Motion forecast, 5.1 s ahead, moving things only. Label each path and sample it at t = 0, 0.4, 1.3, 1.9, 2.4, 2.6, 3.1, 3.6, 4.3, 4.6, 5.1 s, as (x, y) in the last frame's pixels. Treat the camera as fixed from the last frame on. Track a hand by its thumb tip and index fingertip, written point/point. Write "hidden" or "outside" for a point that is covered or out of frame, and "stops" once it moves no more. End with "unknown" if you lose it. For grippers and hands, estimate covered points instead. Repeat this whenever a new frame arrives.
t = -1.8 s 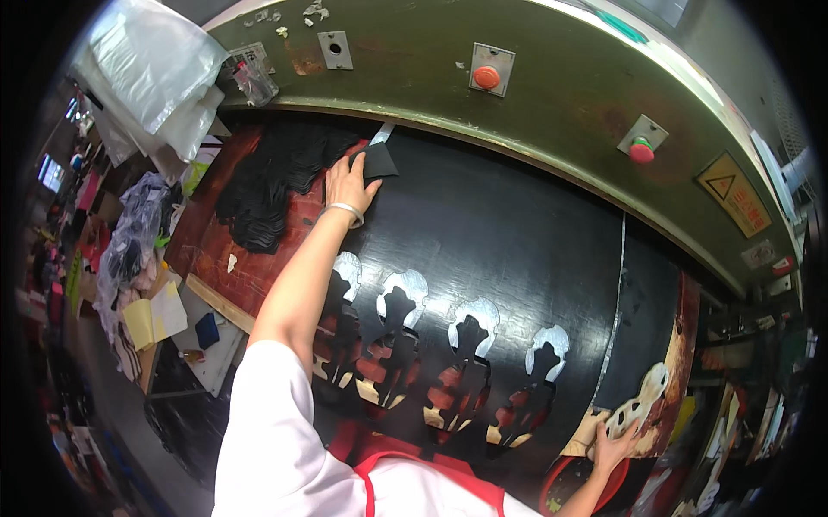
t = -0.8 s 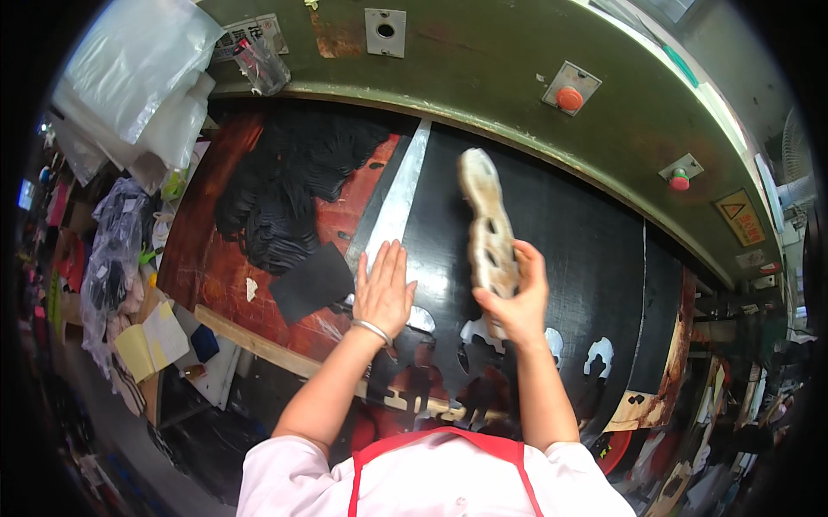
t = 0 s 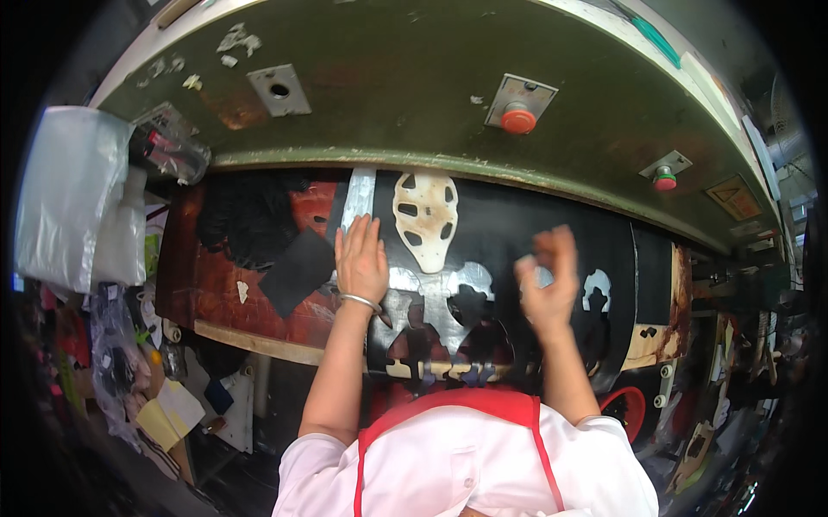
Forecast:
cream sole-shaped cutting die: (424, 207) (424, 207) (424, 207) (439, 242) (650, 358) (642, 377) (638, 363) (472, 249) (480, 221) (479, 203) (479, 203)
large glossy black sheet: (498, 252) (492, 236) (498, 249) (504, 267) (505, 293) (505, 293) (505, 293) (505, 293) (498, 272) (494, 246) (490, 242)
worn red cutting board: (440, 265) (437, 263) (431, 261) (436, 279) (450, 287) (450, 287) (450, 287) (450, 287) (438, 275) (443, 260) (443, 253)
left hand: (378, 245)/(373, 220) (368, 258)/(364, 256) (366, 304)/(361, 311) (379, 308)/(373, 287) (363, 309)/(360, 288) (349, 295)/(349, 275) (347, 294)/(347, 276) (366, 308)/(361, 290) (371, 242)/(371, 227) (356, 267)/(351, 268) (359, 237)/(351, 250)
right hand: (525, 266)/(555, 235) (646, 169)/(683, 187) (633, 262)/(644, 259) (438, 321)/(470, 253) (652, 398)/(653, 364) (654, 419)/(645, 381) (633, 399)/(632, 370) (461, 320)/(489, 281) (512, 234)/(536, 214) (642, 199)/(678, 206) (625, 215)/(663, 219)

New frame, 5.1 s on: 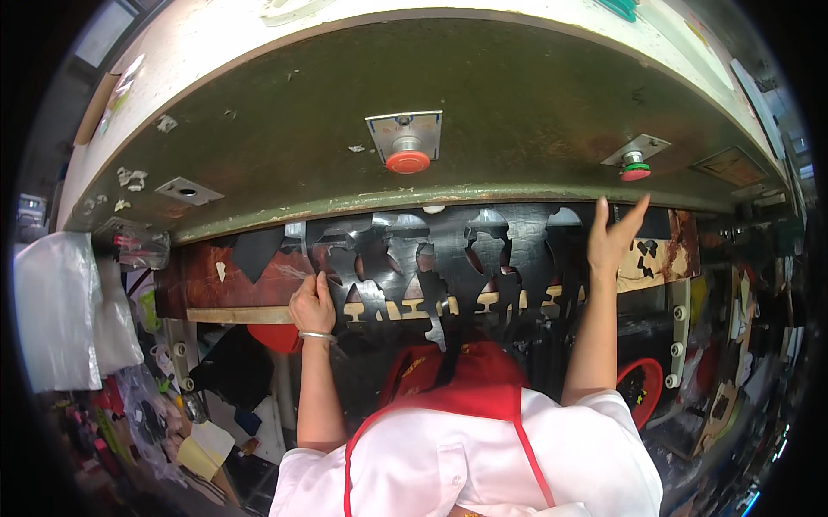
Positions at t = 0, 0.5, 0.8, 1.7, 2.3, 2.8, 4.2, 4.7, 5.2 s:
cream sole-shaped cutting die: (433, 209) (433, 209) (430, 230) (439, 292) (495, 277) (487, 229) (486, 242) (514, 285) (597, 300)
large glossy black sheet: (453, 252) (467, 262) (465, 316) (465, 316) (465, 316) (459, 270) (470, 300) stops
worn red cutting board: (420, 258) (426, 262) (422, 300) (422, 300) (422, 300) (426, 285) (445, 358) stops
left hand: (320, 275)/(318, 288) (329, 322)/(324, 331) (449, 286)/(431, 275) (375, 346)/(365, 324) (365, 344)/(357, 321) (329, 335)/(328, 343) (385, 314)/(375, 298) (446, 333)/(437, 336) (390, 320)/(398, 334)
right hand: (600, 200)/(648, 197) (608, 281)/(615, 283) (520, 254)/(542, 233) (437, 360)/(472, 310) (488, 337)/(520, 311) (552, 198)/(611, 186) (492, 288)/(527, 239) (519, 354)/(553, 288) (569, 357)/(612, 330)

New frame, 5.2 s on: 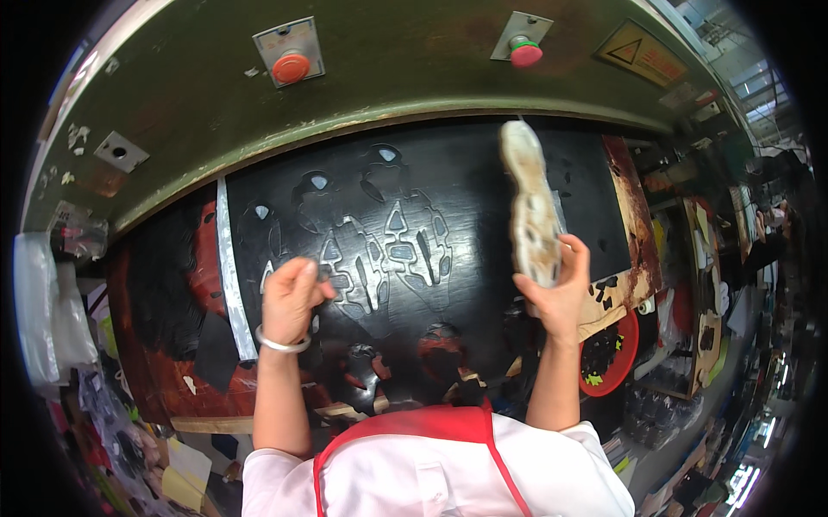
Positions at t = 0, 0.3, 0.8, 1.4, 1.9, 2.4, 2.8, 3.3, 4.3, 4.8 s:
cream sole-shaped cutting die: (533, 211) (482, 186) (445, 160) (445, 160) (445, 160) (478, 226) (540, 268) (590, 274) (611, 295) (611, 295)
large glossy black sheet: (408, 252) (408, 252) (376, 205) (383, 207) (383, 216) (397, 253) (406, 257) stops
worn red cutting board: (388, 271) (388, 271) (376, 230) (405, 215) (418, 197) (384, 257) stops
bunch of black cut-out pieces: hidden hidden hidden hidden hidden hidden (528, 276) (498, 279) (396, 125) (433, 309)
left hand: (309, 264)/(320, 279) (208, 316)/(218, 327) (249, 268)/(251, 285) (236, 242)/(235, 252) (252, 294)/(243, 293) (255, 367)/(240, 355) (510, 356)/(544, 342) (517, 356)/(522, 345) (414, 79)/(415, 104) (463, 382)/(475, 367)
right hand: (516, 273)/(557, 234) (457, 243)/(502, 194) (499, 59)/(564, 56) (523, 166)/(525, 173) (534, 250)/(543, 250) (457, 298)/(497, 246) (565, 321)/(570, 257) (599, 322)/(606, 273) (509, 325)/(505, 338) (472, 377)/(471, 378)

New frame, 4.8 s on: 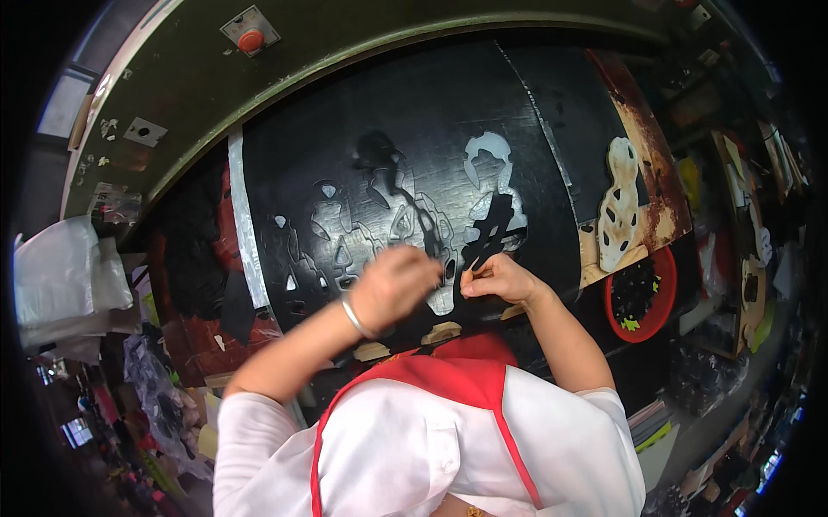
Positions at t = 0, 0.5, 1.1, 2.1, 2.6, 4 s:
bunch of black cut-out pieces: (408, 213) (320, 137) (356, 256) (302, 214) (148, 167) (97, 278)
left hand: (439, 285)/(447, 265) (257, 85)/(267, 88) (384, 306)/(383, 295) (251, 189)/(267, 189) (73, 162)/(89, 148) (50, 304)/(58, 286)
right hand: (462, 290)/(463, 293) (460, 305)/(471, 302) (401, 313)/(405, 315) (379, 287)/(381, 296) (361, 321)/(359, 319) (358, 315)/(375, 315)

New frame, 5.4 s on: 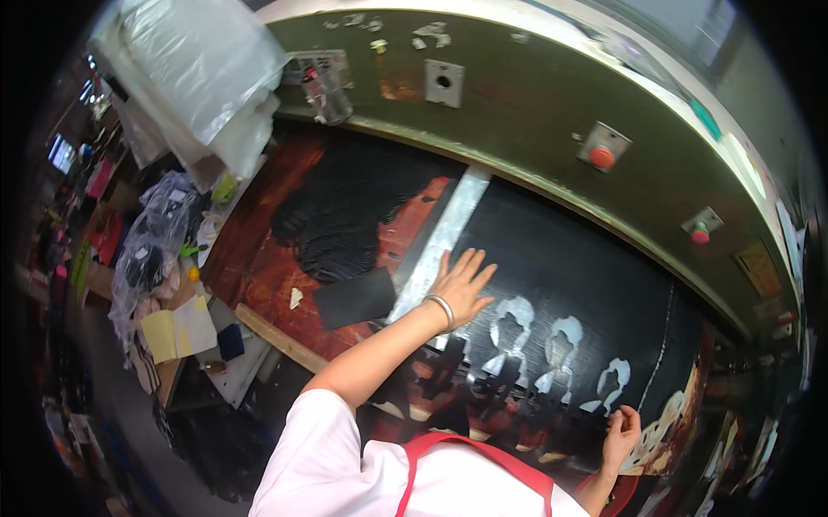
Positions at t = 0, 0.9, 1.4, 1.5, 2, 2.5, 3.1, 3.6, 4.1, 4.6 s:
cream sole-shaped cutting die: (657, 430) (652, 431) (660, 443) (664, 439) (558, 302) (503, 248) (521, 220) (521, 220) (521, 220) (506, 256)
large glossy black sheet: (550, 304) (552, 323) (552, 323) (552, 323) (552, 323) (552, 323) (550, 283) (565, 269) (564, 282) (554, 322)
worn red cutting board: (485, 297) (485, 297) (485, 297) (485, 297) (485, 297) (485, 297) (509, 280) (510, 250) (499, 262) (490, 313)
left hand: (487, 301)/(492, 267) (447, 309)/(450, 279) (459, 327)/(463, 296) (456, 328)/(463, 303) (450, 330)/(447, 297) (460, 308)/(461, 279) (455, 256)/(446, 264) (473, 246)/(462, 252) (456, 300)/(447, 302) (410, 374)/(402, 377)
right hand: (618, 415)/(620, 410) (613, 443)/(649, 438) (665, 473)/(663, 439) (670, 464)/(671, 434) (546, 367)/(575, 317) (474, 313)/(505, 269) (686, 238)/(717, 253) (668, 331)/(672, 335) (639, 275)/(652, 267) (492, 309)/(531, 266)

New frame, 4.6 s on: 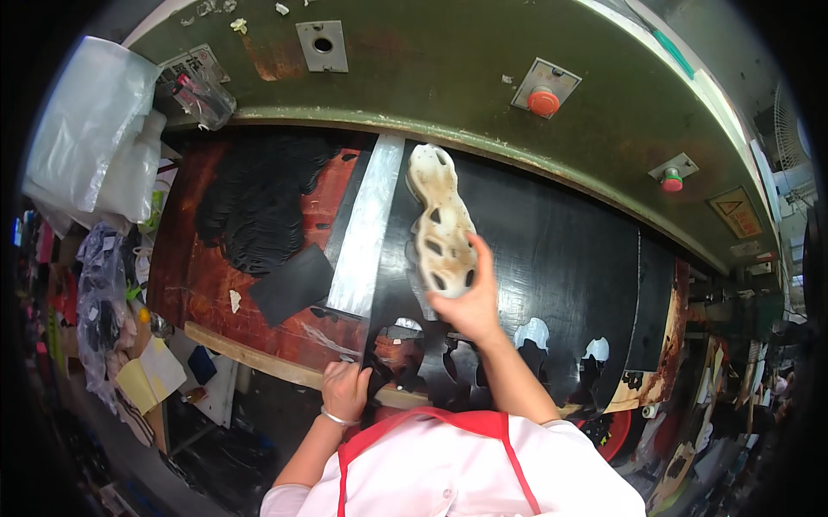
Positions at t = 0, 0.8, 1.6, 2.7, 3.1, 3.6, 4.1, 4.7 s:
cream sole-shaped cutting die: (441, 221) (522, 252) (479, 200) (479, 200) (473, 222) (476, 234) (556, 268) (525, 212)
large glossy black sheet: (511, 278) (510, 282) (500, 232) (524, 273) (524, 273) (524, 273) (524, 273) (515, 254)
worn red cutting board: (440, 278) (435, 278) (450, 247) (457, 289) (457, 289) (457, 289) (457, 289) (467, 262)
left hand: (366, 370)/(359, 375) (363, 369)/(356, 369) (365, 228)/(361, 241) (422, 229)/(415, 215) (513, 297)/(509, 288) (418, 321)/(425, 282) (404, 331)/(410, 292) (408, 236)/(412, 203)
right hand: (434, 288)/(470, 230) (507, 317)/(541, 280) (643, 171)/(682, 190) (612, 252)/(620, 242) (545, 278)/(557, 261) (463, 302)/(511, 254) (549, 338)/(592, 297) (539, 231)/(583, 199)

